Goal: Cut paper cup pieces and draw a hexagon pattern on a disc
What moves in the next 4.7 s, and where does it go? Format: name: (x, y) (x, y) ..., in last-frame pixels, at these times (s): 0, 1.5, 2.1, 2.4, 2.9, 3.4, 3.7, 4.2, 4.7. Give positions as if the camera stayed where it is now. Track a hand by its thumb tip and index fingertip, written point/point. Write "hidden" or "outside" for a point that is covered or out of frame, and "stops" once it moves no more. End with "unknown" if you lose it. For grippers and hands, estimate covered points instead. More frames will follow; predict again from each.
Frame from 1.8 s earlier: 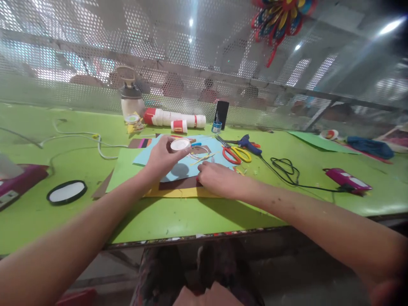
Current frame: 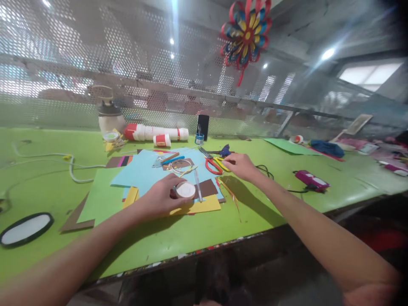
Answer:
translucent white pen: (198, 184) (213, 167) (211, 167) (209, 171) (209, 176) stops
left hand: (190, 199)/(189, 189) (188, 208)/(188, 188) (189, 203)/(190, 192) (189, 205)/(188, 193) stops
right hand: (221, 162)/(223, 163) (207, 169)/(208, 175) (203, 165)/(205, 176) (202, 172)/(198, 180) (195, 185)/(198, 190) (194, 188)/(196, 192) stops

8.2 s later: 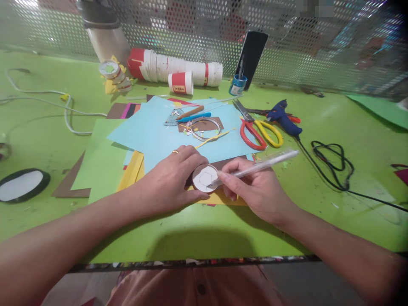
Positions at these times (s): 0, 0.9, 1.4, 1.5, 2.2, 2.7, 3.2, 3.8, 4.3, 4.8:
white paper cup-bottom disc: (205, 178) (206, 178) (206, 179) (206, 180) (215, 181) (210, 169) (218, 188) (214, 166) (207, 168) (204, 173)
translucent white pen: (252, 169) (252, 169) (250, 172) (250, 172) (261, 175) (268, 176) (270, 177) (272, 171) (274, 175) (259, 167)
left hand: (207, 191)/(208, 170) (206, 190)/(209, 170) (206, 191)/(209, 170) (208, 190)/(211, 169) (214, 195)/(214, 165) (216, 185)/(208, 156) (217, 209)/(228, 172) (214, 183)/(214, 147) (209, 182)/(209, 155) (204, 184)/(206, 166)
right hand: (218, 175)/(221, 182) (218, 177)/(222, 183) (217, 181)/(221, 187) (217, 181)/(221, 187) (223, 171)/(224, 163) (224, 170)/(224, 158) (226, 175)/(226, 167) (228, 170)/(231, 160) (237, 161)/(229, 155) (230, 162)/(225, 172)

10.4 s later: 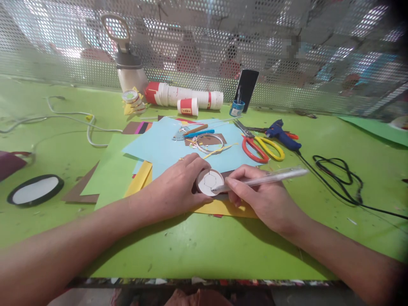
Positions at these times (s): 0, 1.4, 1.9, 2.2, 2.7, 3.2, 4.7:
translucent white pen: (259, 181) (261, 182) (261, 182) (260, 183) (262, 180) (259, 183) (279, 181)
left hand: (210, 193)/(210, 178) (207, 192)/(210, 176) (208, 192)/(212, 177) (207, 191)/(214, 176) (215, 193)/(218, 176) (212, 192)/(219, 176) (216, 189)/(217, 161)
right hand: (226, 180)/(230, 191) (225, 185)/(229, 193) (226, 182)/(230, 193) (226, 186)/(229, 194) (228, 179)/(232, 191) (225, 186)/(228, 195) (240, 165)/(235, 162)

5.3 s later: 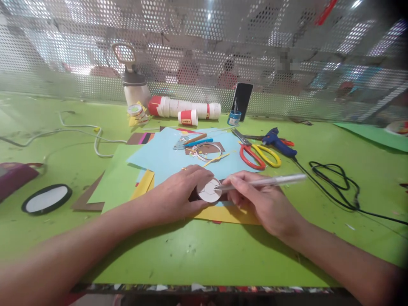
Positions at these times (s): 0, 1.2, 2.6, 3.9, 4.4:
right hand: (233, 179)/(224, 188) (227, 184)/(232, 195) stops

